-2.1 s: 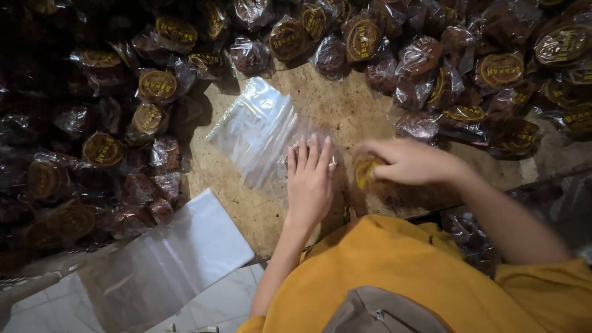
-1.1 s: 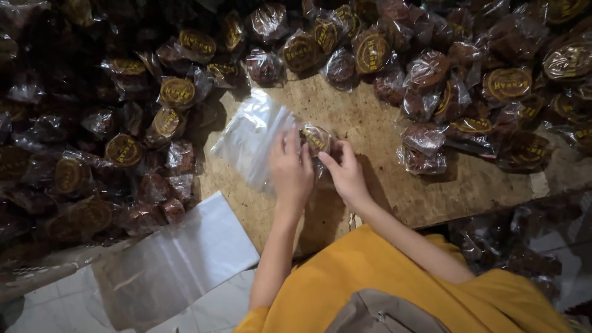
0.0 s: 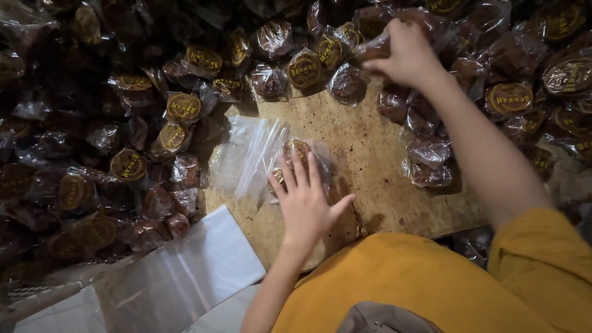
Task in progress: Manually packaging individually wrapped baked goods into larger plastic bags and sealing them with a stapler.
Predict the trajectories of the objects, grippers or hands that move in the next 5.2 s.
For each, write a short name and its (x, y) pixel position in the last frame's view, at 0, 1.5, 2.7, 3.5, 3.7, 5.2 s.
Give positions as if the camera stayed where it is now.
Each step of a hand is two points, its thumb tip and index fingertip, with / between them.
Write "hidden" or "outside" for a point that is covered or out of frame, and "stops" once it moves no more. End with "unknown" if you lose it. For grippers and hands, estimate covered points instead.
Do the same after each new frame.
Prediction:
large clear plastic bag: (273, 162) (283, 147) (266, 154) (296, 149) (303, 146) (317, 121)
wrapped brown cake with yellow label: (280, 179) (281, 140) (253, 166) (297, 114) stops
wrapped brown cake with yellow label: (297, 153) (310, 122) (260, 134) (327, 97) stops
wrapped brown cake with yellow label: (373, 49) (323, 160) hidden (313, 168) (322, 167) (332, 134)
left hand: (352, 193)/(308, 152) (295, 178)/(314, 160) (298, 133)/(299, 130) (336, 178)/(330, 164) (356, 171)/(358, 170) (335, 163)/(338, 140)
right hand: (366, 70)/(380, 51) (329, 160)/(335, 143) (306, 143)/(313, 129) (317, 180)/(312, 161) (324, 187)/(320, 169) (338, 160)/(331, 139)

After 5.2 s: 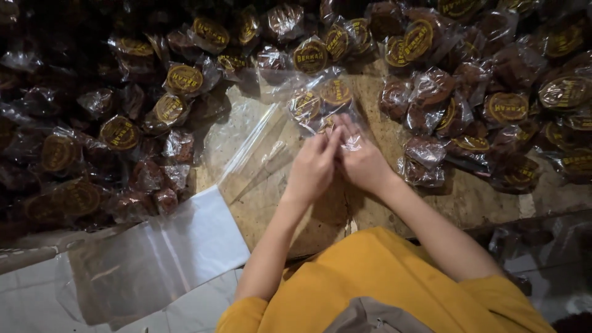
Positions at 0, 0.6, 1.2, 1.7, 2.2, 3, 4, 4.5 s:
large clear plastic bag: (319, 111) (315, 110) (317, 107) (320, 104) (320, 95) (326, 102) (331, 100) (327, 106)
wrapped brown cake with yellow label: (304, 105) (304, 105) (304, 105) (304, 105) (304, 105) (302, 91) (298, 97) (298, 97)
wrapped brown cake with yellow label: (333, 125) (331, 118) (335, 113) (338, 111) (345, 94) (348, 102) (343, 100) (336, 118)
left hand: (333, 155)/(338, 131) (314, 150)/(307, 140) (311, 170)/(310, 169) (331, 157)/(316, 147) (319, 139)/(310, 130) (330, 127)/(346, 105) (342, 134)/(341, 117) (379, 132)/(381, 126)
right hand: (336, 153)/(331, 131) (320, 144)/(323, 118) (320, 142)/(327, 109) (331, 134)/(339, 108) (335, 121)/(343, 98) (337, 187)/(347, 168) (345, 129)/(364, 110) (342, 129)/(350, 107)

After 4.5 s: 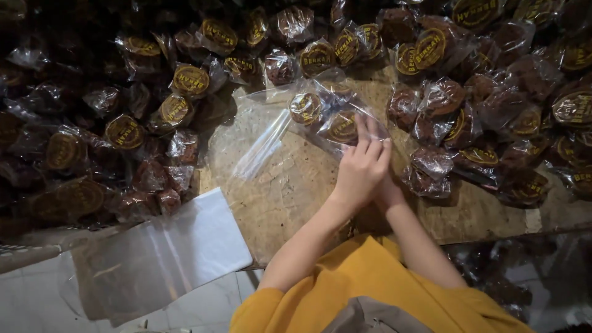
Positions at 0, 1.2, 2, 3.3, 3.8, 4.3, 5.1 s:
large clear plastic bag: (335, 116) (350, 158) (353, 140) (351, 130) (354, 132) (354, 135) (359, 146)
wrapped brown cake with yellow label: (305, 107) (310, 131) (312, 122) (327, 115) stops
wrapped brown cake with yellow label: (336, 93) (336, 93) (337, 112) (346, 107) (344, 112) (351, 115) (365, 155)
wrapped brown cake with yellow label: (343, 127) (354, 172) (336, 151) (336, 151) (335, 149) (333, 149) (338, 153)
left hand: (386, 145)/(389, 139) (319, 146)/(302, 123) (312, 131)/(299, 112) (335, 168)/(313, 144) (350, 168)/(345, 145) (345, 164)/(338, 143) (343, 169)/(337, 143)
right hand: (349, 138)/(357, 116) (350, 182)/(365, 156) (338, 128)/(350, 120) (347, 131)/(353, 108) (339, 123)/(344, 108) (348, 127)/(356, 113) (344, 161)/(368, 144)

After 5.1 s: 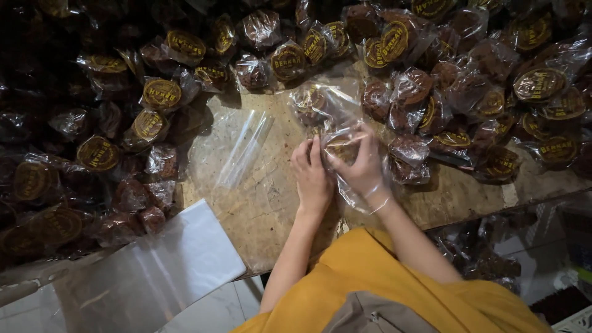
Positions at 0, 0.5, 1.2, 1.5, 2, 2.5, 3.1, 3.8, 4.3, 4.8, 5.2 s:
large clear plastic bag: (338, 139) (346, 141) (325, 130) (328, 126) (325, 121) (320, 118) (310, 108) (315, 120) (324, 124) (317, 128) (311, 123)
wrapped brown cake with yellow label: (308, 104) (308, 104) (308, 104) (308, 104) (308, 104) (277, 75) hidden hidden hidden (276, 108) (276, 108)
wrapped brown cake with yellow label: (343, 146) (360, 152) (341, 123) (332, 111) (325, 96) (304, 83) (282, 65) (288, 75) (302, 76) (299, 85) (299, 85)
wrapped brown cake with yellow label: (319, 148) (326, 140) hidden hidden hidden hidden hidden hidden (333, 142) (390, 190) (391, 155)
left hand: (325, 163)/(317, 138) (327, 160)/(321, 149) (360, 161)/(333, 120) (364, 155)/(344, 116) (360, 151)/(336, 113) (313, 106)/(303, 81) (302, 102)/(293, 77) (302, 86)/(287, 55) (315, 97)/(303, 63) (337, 179)/(357, 169) (342, 180)/(356, 166)
right hand: (324, 155)/(347, 136) (348, 169)/(355, 135) (348, 147)/(343, 124) (336, 151)/(352, 116) (327, 131)/(338, 115) (324, 123)/(317, 117) (303, 102)/(311, 112) (305, 103)/(306, 106) (322, 156)/(332, 129) (389, 183)/(395, 176) (380, 170)/(392, 151)

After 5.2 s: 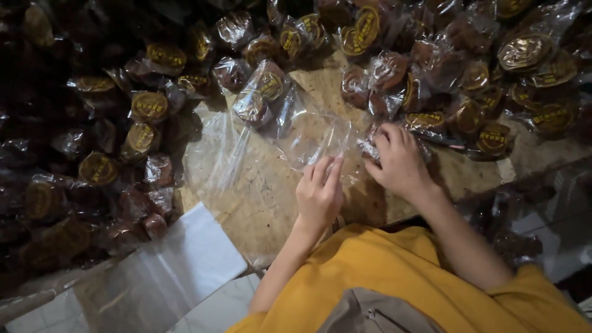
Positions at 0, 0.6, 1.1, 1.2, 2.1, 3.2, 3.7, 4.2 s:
large clear plastic bag: (291, 120) (295, 124) (295, 122) (293, 127) (313, 145) (288, 128) stops
wrapped brown cake with yellow label: (377, 143) (372, 150) (397, 164) (370, 188) (285, 129) (293, 111) stops
wrapped brown cake with yellow label: (425, 124) (425, 124) (425, 124) (425, 124) (425, 124) (425, 124) (425, 124) (437, 131)
wrapped brown cake with yellow label: hidden hidden (474, 112) (474, 112) (474, 112) (474, 112) (495, 101) (498, 100)
wrapped brown cake: (395, 142) (396, 159) (397, 172) (376, 198) hidden hidden hidden hidden
left hand: (329, 173)/(340, 158) (322, 178)/(332, 160) (326, 179)/(336, 158) (332, 180)/(341, 162) (308, 155)/(309, 135) (355, 191)/(366, 164) (325, 178)/(337, 178) (321, 175)/(342, 163)
right hand: (370, 160)/(379, 140) (370, 159)/(372, 116) (396, 152)/(386, 132) (371, 171)/(355, 160) (297, 136)/(310, 119) (430, 149)/(427, 136) (470, 118)/(475, 127) (416, 142)/(434, 124)

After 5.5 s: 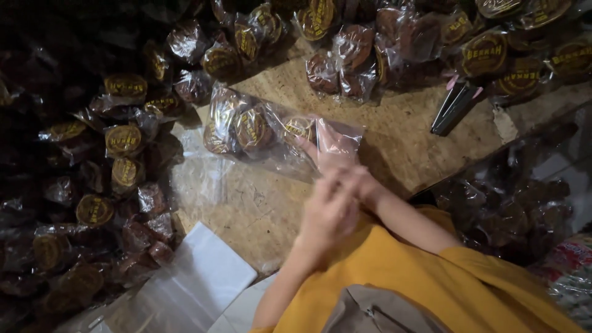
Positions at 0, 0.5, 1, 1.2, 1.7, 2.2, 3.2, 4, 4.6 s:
wrapped brown cake with yellow label: (300, 132) (301, 126) (287, 114) (280, 108) (284, 104) (283, 114) stops
wrapped brown cake with yellow label: (484, 55) (484, 55) (484, 55) (484, 55) (484, 55) (433, 50) (321, 146) (299, 157) (275, 158)
left hand: (341, 196)/(355, 170) (333, 166)/(304, 126) (343, 174)/(303, 122) (339, 170)/(299, 120) (356, 152)/(309, 106) (344, 154)/(370, 139) (353, 166)/(362, 144) (347, 180)/(297, 149) (350, 186)/(287, 153)
right hand: (294, 144)/(309, 122) (311, 148)/(318, 130) (302, 148)/(312, 150) (304, 146)/(309, 145) (443, 102)/(447, 96) (423, 65)/(440, 40) (336, 143)/(327, 124) (329, 157)/(333, 153) (309, 168)/(304, 161)

